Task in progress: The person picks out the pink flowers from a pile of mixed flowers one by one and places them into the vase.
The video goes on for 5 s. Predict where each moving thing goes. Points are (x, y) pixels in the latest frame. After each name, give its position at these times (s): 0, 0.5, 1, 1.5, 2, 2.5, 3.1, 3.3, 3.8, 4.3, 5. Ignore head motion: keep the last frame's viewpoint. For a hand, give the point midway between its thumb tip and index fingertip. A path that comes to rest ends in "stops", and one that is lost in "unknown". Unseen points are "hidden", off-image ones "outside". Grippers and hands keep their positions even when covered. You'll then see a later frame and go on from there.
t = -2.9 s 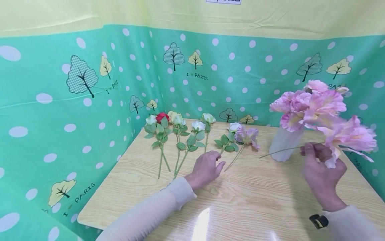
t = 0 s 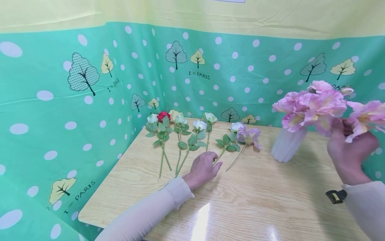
left hand: (218, 162) (217, 163) (218, 164) (219, 164) (222, 164) (225, 163) (230, 162) (231, 163) (232, 163) (229, 165) (229, 165)

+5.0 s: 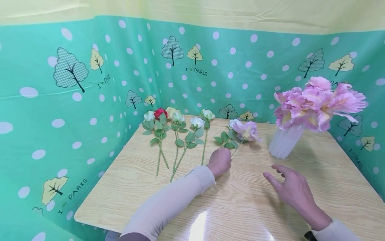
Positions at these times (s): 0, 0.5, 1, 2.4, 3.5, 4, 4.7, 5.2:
pink iris flower: (245, 133) (251, 133) (251, 131) (267, 139) (286, 146) (292, 149) (304, 151) (323, 152)
left hand: (227, 163) (227, 161) (226, 163) (237, 178) (248, 179) (250, 180) (243, 172) (230, 165)
right hand: (267, 171) (266, 171) (266, 171) (264, 169) (264, 165) (267, 165) (279, 163) (293, 160)

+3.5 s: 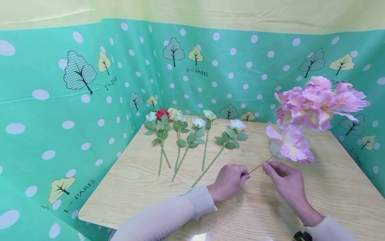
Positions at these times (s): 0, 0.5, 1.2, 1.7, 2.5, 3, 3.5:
pink iris flower: (287, 145) (292, 148) (305, 151) (323, 151) (354, 150) (366, 143) (373, 136)
left hand: (248, 178) (251, 180) (243, 172) (231, 165) (214, 159) (210, 159) (210, 159)
right hand: (264, 165) (267, 165) (280, 163) (294, 160) (319, 150) (339, 137) (352, 125)

